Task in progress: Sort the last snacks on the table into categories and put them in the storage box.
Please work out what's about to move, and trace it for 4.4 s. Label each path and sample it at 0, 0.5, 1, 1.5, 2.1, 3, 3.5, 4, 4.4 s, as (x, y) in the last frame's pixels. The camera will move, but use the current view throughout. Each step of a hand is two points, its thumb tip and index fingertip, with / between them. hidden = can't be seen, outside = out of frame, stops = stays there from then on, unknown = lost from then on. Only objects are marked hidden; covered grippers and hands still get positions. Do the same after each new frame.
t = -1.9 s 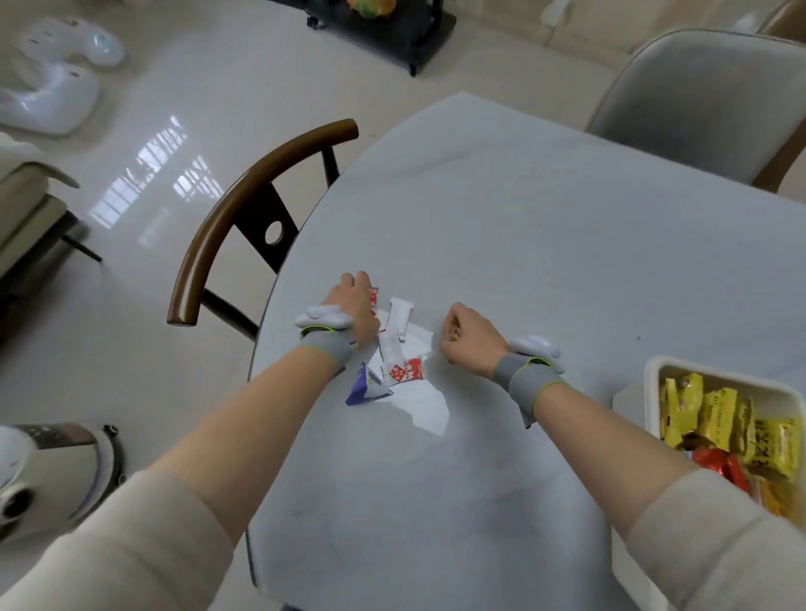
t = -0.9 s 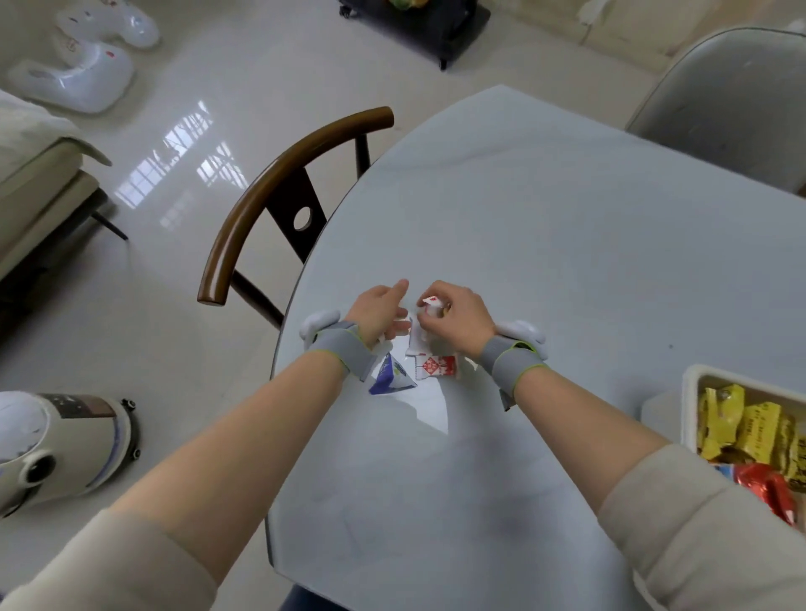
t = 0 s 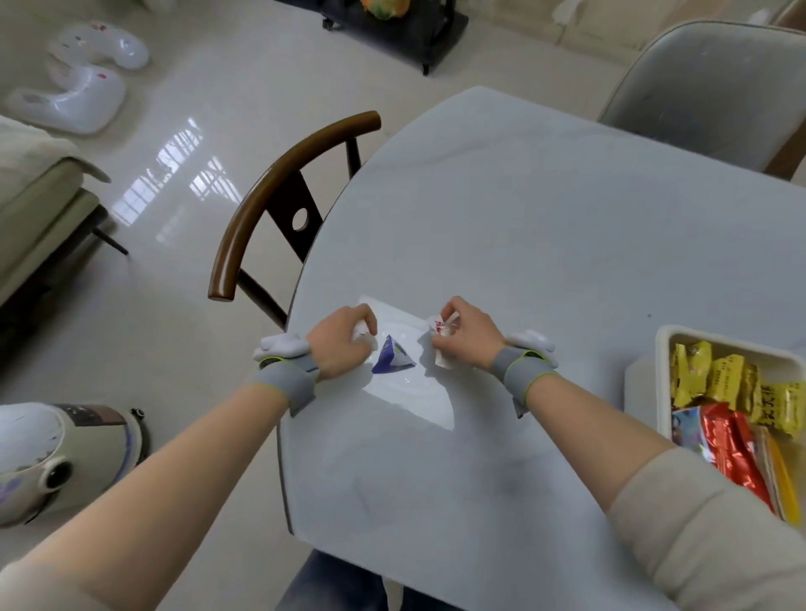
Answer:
blue and white triangular snack: (392, 357) (412, 356) (791, 391) outside outside outside outside outside outside
white and red snack packet: (440, 326) (464, 384) outside outside outside (681, 512) stops
white and red snack packet: (443, 340) (474, 373) outside outside outside (716, 530) stops
pair of white and red snack packets: (361, 331) (472, 364) (656, 417) outside outside outside outside (726, 512) (708, 521)
left hand: (371, 341)/(377, 331) (421, 376)/(412, 353) outside/(804, 410) outside outside outside outside outside outside
right hand: (432, 336)/(438, 321) (461, 362)/(474, 372) outside outside outside outside outside (707, 506)/(759, 543) (759, 538)/(760, 523)

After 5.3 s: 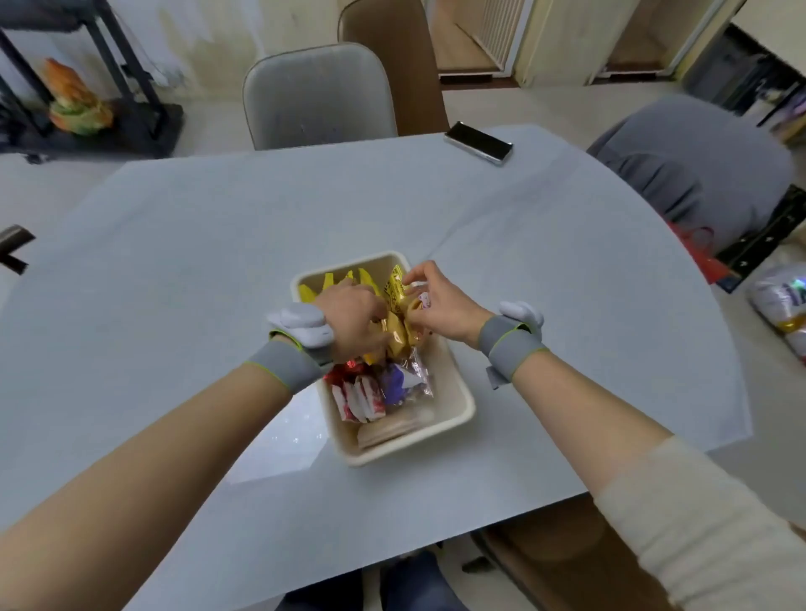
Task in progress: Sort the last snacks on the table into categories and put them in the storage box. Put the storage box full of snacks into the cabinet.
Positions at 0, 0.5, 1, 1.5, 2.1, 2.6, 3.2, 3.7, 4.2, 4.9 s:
cream plastic storage box: (380, 359) (380, 359) (380, 359) (380, 359) (384, 352) (380, 356) (511, 396) outside hidden outside
blue and white triangular snack: (401, 382) (401, 382) (401, 382) (401, 382) (401, 382) (394, 394) (520, 451) outside hidden outside
white and red snack packet: (341, 403) (341, 403) (341, 403) (341, 403) (341, 403) (334, 407) (447, 444) outside outside outside
white and red snack packet: (354, 401) (354, 401) (354, 401) (354, 401) (354, 401) (342, 407) (459, 453) outside hidden outside
pair of white and red snack packets: (370, 397) (370, 397) (370, 397) (370, 397) (370, 397) (360, 400) (478, 444) outside hidden outside
golden brown snack packets: (401, 331) (383, 336) (390, 343) (379, 339) (383, 334) (382, 338) (530, 380) outside hidden outside
left hand: (396, 336)/(382, 319) (394, 384)/(368, 327) (364, 317)/(368, 325) (337, 322)/(348, 330) (292, 354)/(300, 344) (326, 399)/(340, 378) (441, 426)/(461, 407) outside outside outside
right hand: (411, 316)/(407, 285) (404, 339)/(395, 312) (404, 332)/(396, 319) (397, 336)/(392, 329) (444, 360)/(451, 356) (438, 434)/(436, 429) (563, 526)/(565, 496) outside unknown

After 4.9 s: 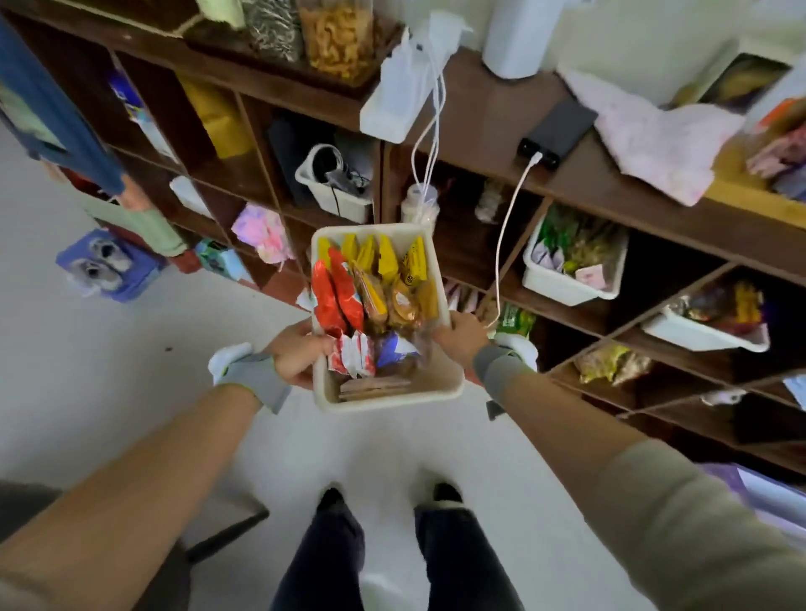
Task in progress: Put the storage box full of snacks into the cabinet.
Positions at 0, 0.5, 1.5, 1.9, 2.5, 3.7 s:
cream plastic storage box: (382, 316) (387, 378) (459, 408) (524, 441) (555, 422) (562, 395)
blue and white triangular snack: (395, 349) (393, 401) (458, 426) (521, 460) (554, 440) (564, 409)
white and red snack packet: (339, 355) (355, 398) (433, 416) (495, 444) (529, 428) (540, 400)
white and red snack packet: (349, 354) (363, 399) (437, 418) (499, 447) (534, 430) (545, 402)
pair of white and red snack packets: (364, 353) (372, 400) (443, 421) (506, 451) (540, 434) (551, 405)
golden brown snack packets: (385, 301) (394, 366) (461, 404) (527, 437) (559, 418) (566, 391)
left hand: (337, 352)/(346, 336) (361, 396)/(363, 386) (430, 415)/(437, 411) (496, 446)/(502, 443) (527, 426)/(531, 425) (514, 413)/(510, 412)
right hand: (435, 327)/(430, 325) (415, 396)/(419, 395) (483, 425)/(479, 422) (546, 462)/(546, 460) (566, 440)/(578, 442) (556, 423)/(554, 419)

